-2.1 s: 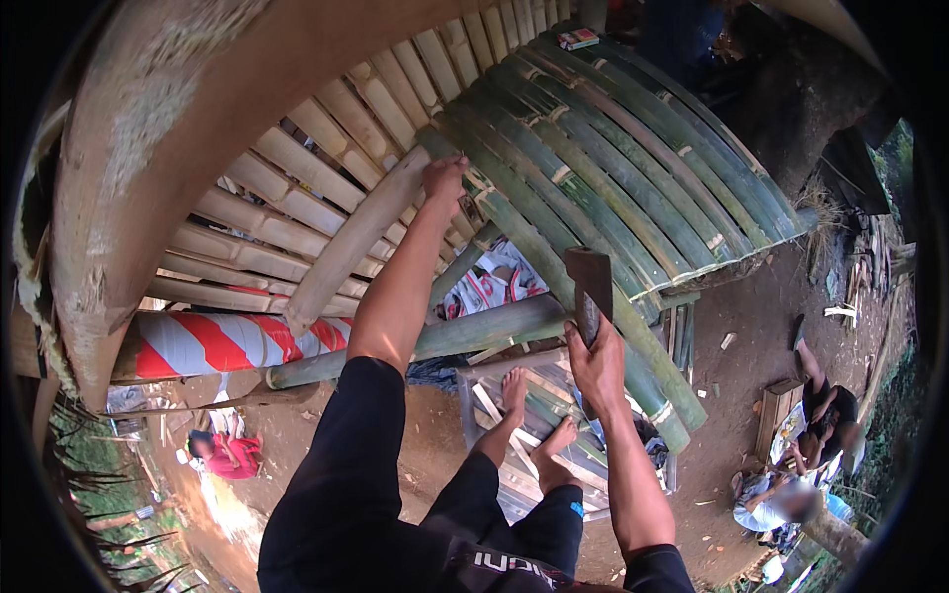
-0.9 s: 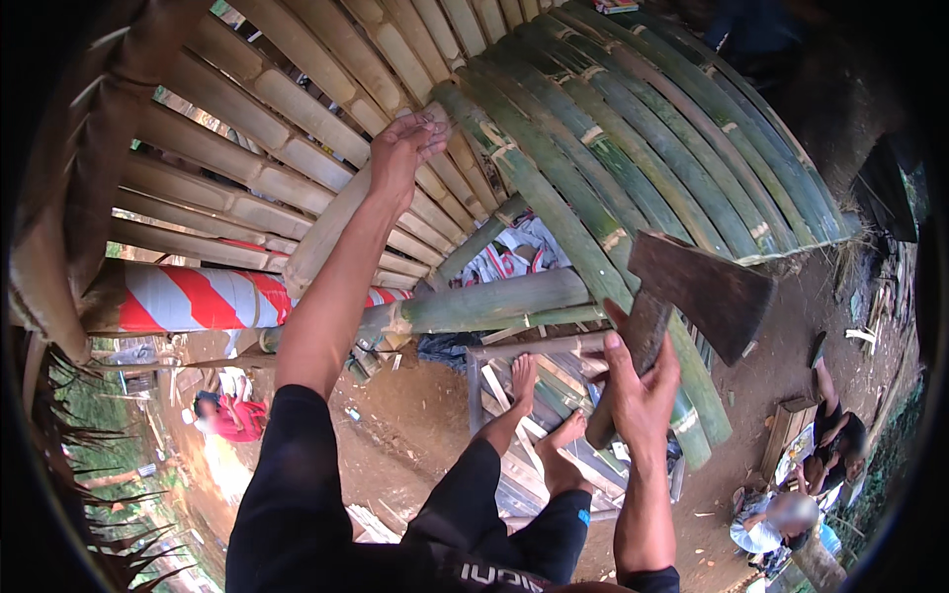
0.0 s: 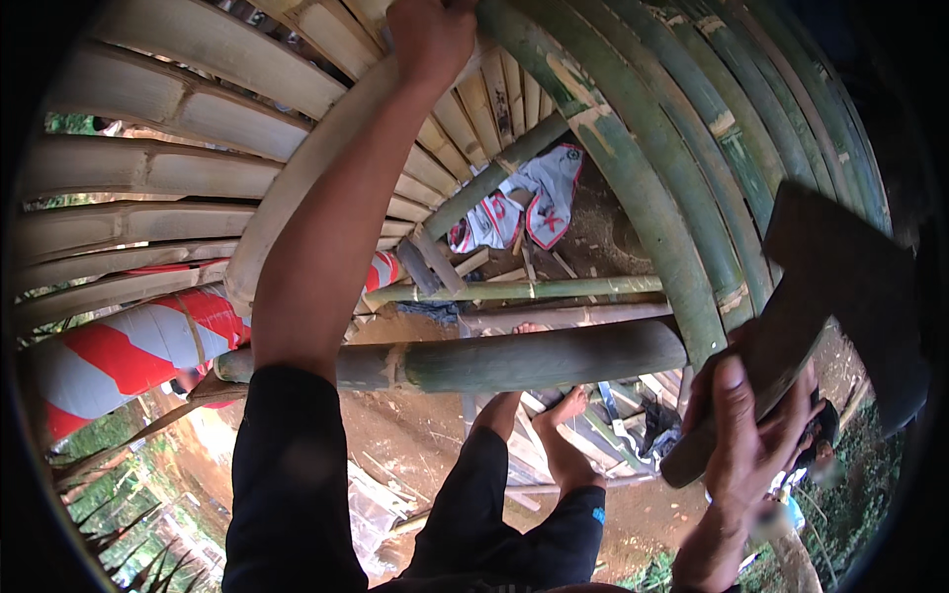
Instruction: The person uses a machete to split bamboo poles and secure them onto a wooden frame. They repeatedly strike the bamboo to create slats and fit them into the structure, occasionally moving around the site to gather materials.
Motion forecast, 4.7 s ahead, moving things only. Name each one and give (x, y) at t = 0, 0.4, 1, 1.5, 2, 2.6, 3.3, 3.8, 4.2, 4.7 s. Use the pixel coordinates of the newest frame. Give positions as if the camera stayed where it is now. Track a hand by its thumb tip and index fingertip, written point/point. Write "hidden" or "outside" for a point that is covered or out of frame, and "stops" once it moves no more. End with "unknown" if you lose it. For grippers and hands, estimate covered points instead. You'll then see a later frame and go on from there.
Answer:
hatchet with a wooden handle: (781, 334) (722, 147) (609, 91) (582, 96) (581, 99) (632, 129) (579, 98) (572, 82) (588, 70) (599, 82)
left hand: outside outside outside outside outside (512, 32)/(529, 39) (533, 46)/(553, 45) (536, 43)/(549, 47) (549, 46)/(561, 51) (550, 40)/(571, 42)
right hand: (730, 361)/(739, 333) (684, 60)/(691, 66) outside outside/(546, 13) outside/(559, 5) (600, 3)/(612, 30) outside outside outside/(568, 2) outside/(568, 9)

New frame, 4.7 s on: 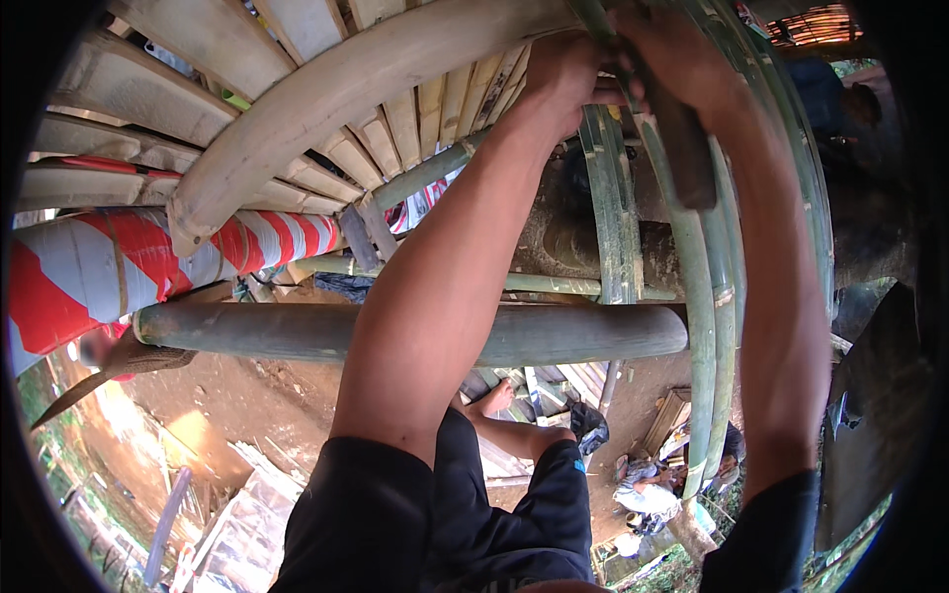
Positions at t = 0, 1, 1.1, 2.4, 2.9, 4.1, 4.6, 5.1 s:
hatchet with a wooden handle: (660, 89) (781, 167) (797, 201) hidden hidden hidden hidden hidden
long green bamboo slat: hidden hidden hidden hidden hidden (445, 393) (513, 466) (529, 491)
left hand: (616, 40)/(629, 48) (587, 31)/(591, 32) (590, 33)/(591, 36) (533, 276)/(488, 213) (546, 250)/(515, 173) (511, 418)/(503, 391) (521, 415)/(496, 378) (541, 502)/(540, 493)
right hand: (640, 2)/(651, 23) (762, 135)/(771, 124) (787, 183)/(799, 169) (554, 561)/(550, 564) (549, 557)/(541, 551) (467, 467)/(471, 465) (521, 553)/(523, 548) (532, 568)/(535, 562)

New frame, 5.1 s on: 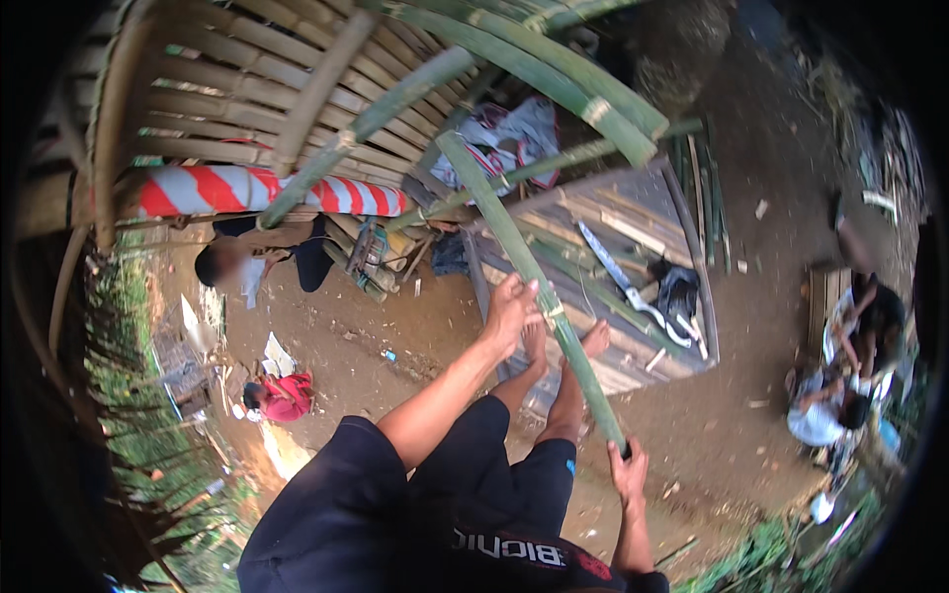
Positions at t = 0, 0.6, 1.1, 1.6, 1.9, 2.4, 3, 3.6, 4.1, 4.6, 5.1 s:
long green bamboo slat: (543, 292) (504, 142) (473, 71) (463, 67) (468, 68) (467, 68) (463, 69) (465, 69) (460, 70) (475, 75) (475, 75)
left hand: (533, 280)/(538, 277) (440, 98)/(439, 91) (402, 45)/(402, 54) (408, 38)/(405, 38) (407, 37)/(404, 39) (407, 38)/(403, 39) (408, 39)/(406, 38) (407, 39)/(406, 39) (399, 42)/(398, 44) (421, 441)/(425, 441) (507, 425)/(512, 398)
right hand: (613, 444)/(623, 442) (682, 317)/(674, 311) (639, 196)/(632, 190) (632, 186)/(626, 181) (632, 186)/(624, 182) (633, 188)/(625, 186) (630, 190)/(622, 188) (629, 190)/(623, 190) (625, 190)/(617, 187) (640, 436)/(637, 439) (695, 437)/(688, 434)

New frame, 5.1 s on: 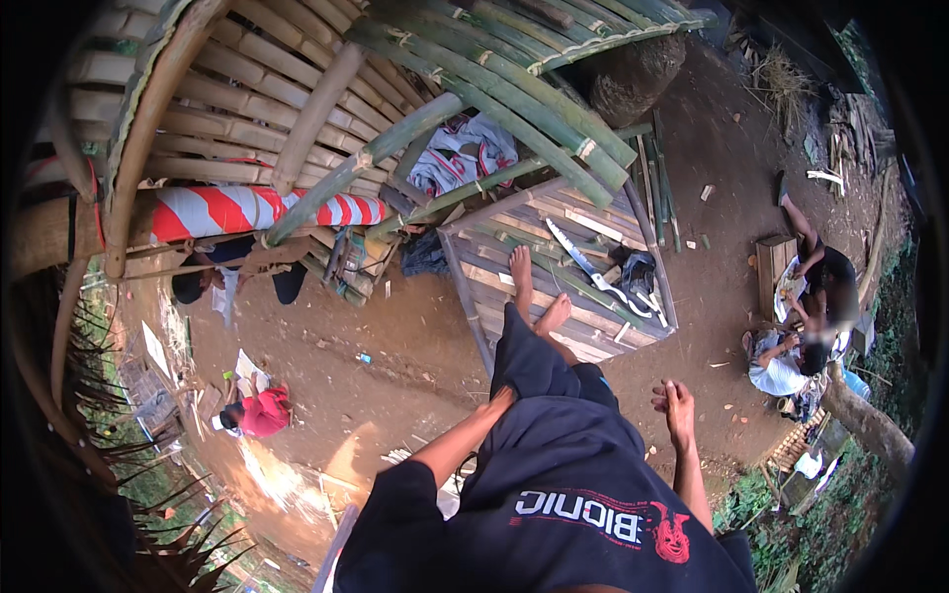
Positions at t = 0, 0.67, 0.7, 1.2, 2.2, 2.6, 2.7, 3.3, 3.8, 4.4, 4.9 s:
hatchet with a wooden handle: (546, 10) (546, 10) (546, 10) (546, 10) (546, 10) (546, 10) (546, 10) (507, 7) (509, 21) (557, 167) (526, 145)
long green bamboo slat: (501, 116) (501, 116) (501, 116) (501, 116) (501, 116) (501, 116) (501, 116) (501, 116) (501, 116) (501, 116) (464, 98)
left hand: (516, 396)/(516, 373) (531, 344)/(524, 332) (529, 346)/(522, 334) (496, 370)/(489, 361) (450, 418)/(455, 412) (415, 328)/(415, 316) (420, 282)/(420, 273) (409, 140)/(410, 139) (406, 146)/(408, 145) (456, 92)/(457, 90) (455, 92)/(457, 90)
right hand: (669, 383)/(662, 383) (668, 391)/(665, 392) (667, 389)/(664, 390) (656, 380)/(652, 381) (664, 371)/(659, 370) (676, 300)/(668, 306) (674, 241)/(668, 246) (518, 17)/(535, 6) (504, 38)/(524, 43) (539, 184)/(553, 188) (512, 161)/(532, 153)

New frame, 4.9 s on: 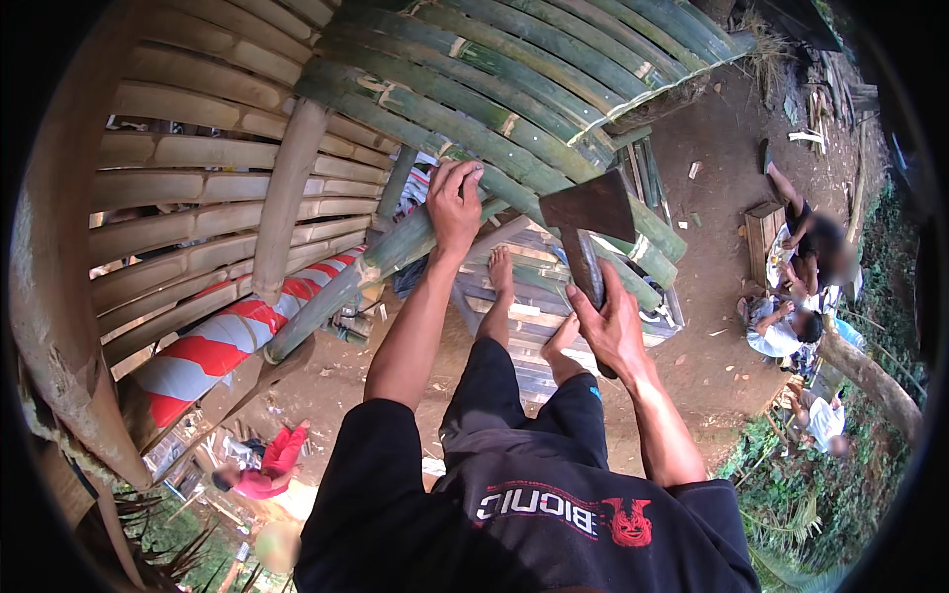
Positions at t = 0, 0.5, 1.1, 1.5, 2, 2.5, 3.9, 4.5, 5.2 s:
hatchet with a wooden handle: (583, 259) (526, 198) (533, 199) (665, 313) (664, 294) (668, 303) (520, 196) (519, 194) (531, 211)
long green bamboo slat: (489, 179) (492, 182) (490, 176) (499, 180) (472, 163) (493, 175) (488, 167) stops
left hand: (476, 171)/(476, 165) (479, 176)/(478, 169) (480, 177)/(480, 166) (430, 136)/(424, 133) (433, 134)/(433, 129) stops
right hand: (574, 291)/(588, 266) (530, 233)/(544, 202) (535, 235)/(553, 223) (643, 328)/(662, 311) (645, 302)/(657, 290) (652, 310)/(667, 300) (517, 220)/(535, 208) (517, 222)/(537, 208) (512, 221)/(534, 198)

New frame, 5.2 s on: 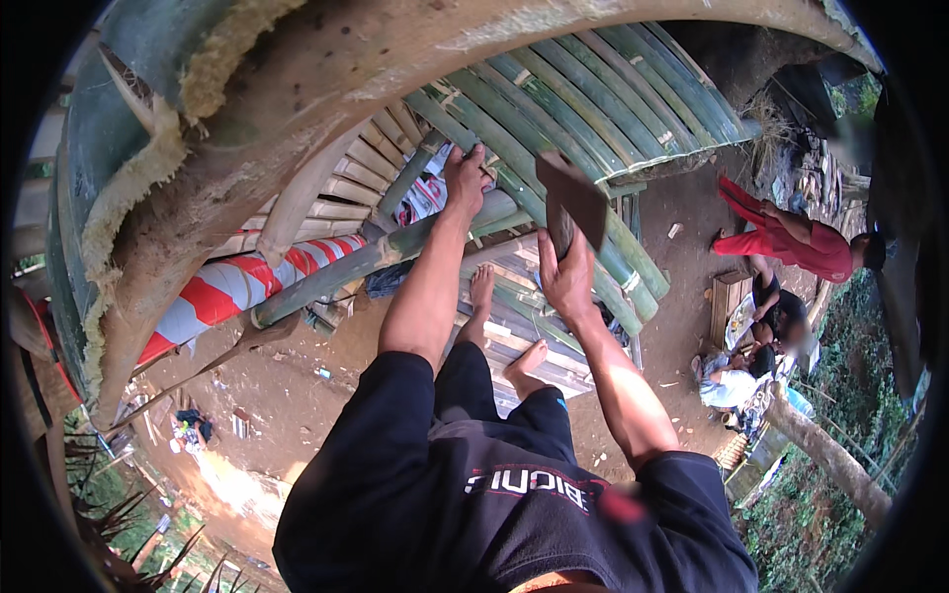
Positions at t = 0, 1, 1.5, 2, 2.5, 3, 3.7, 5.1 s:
hatchet with a wooden handle: (562, 230) (595, 306) (628, 446) (651, 435) (646, 432) (631, 424) (591, 265) (426, 71)
long green bamboo slat: (515, 187) (536, 195) (536, 195) (536, 195) (536, 195) (536, 195) (536, 195) (501, 137)
left hand: (484, 145)/(482, 139) (470, 174)/(462, 170) (451, 472)/(458, 466) (517, 418)/(524, 411) (526, 395)/(530, 392) (479, 489)/(477, 485) (386, 145)/(387, 137) (377, 59)/(375, 55)
right hand: (540, 236)/(561, 221) (578, 320)/(597, 298) (618, 454)/(624, 459) (643, 445)/(647, 450) (638, 444)/(646, 446) (622, 441)/(631, 435) (582, 289)/(585, 286) (403, 68)/(418, 68)

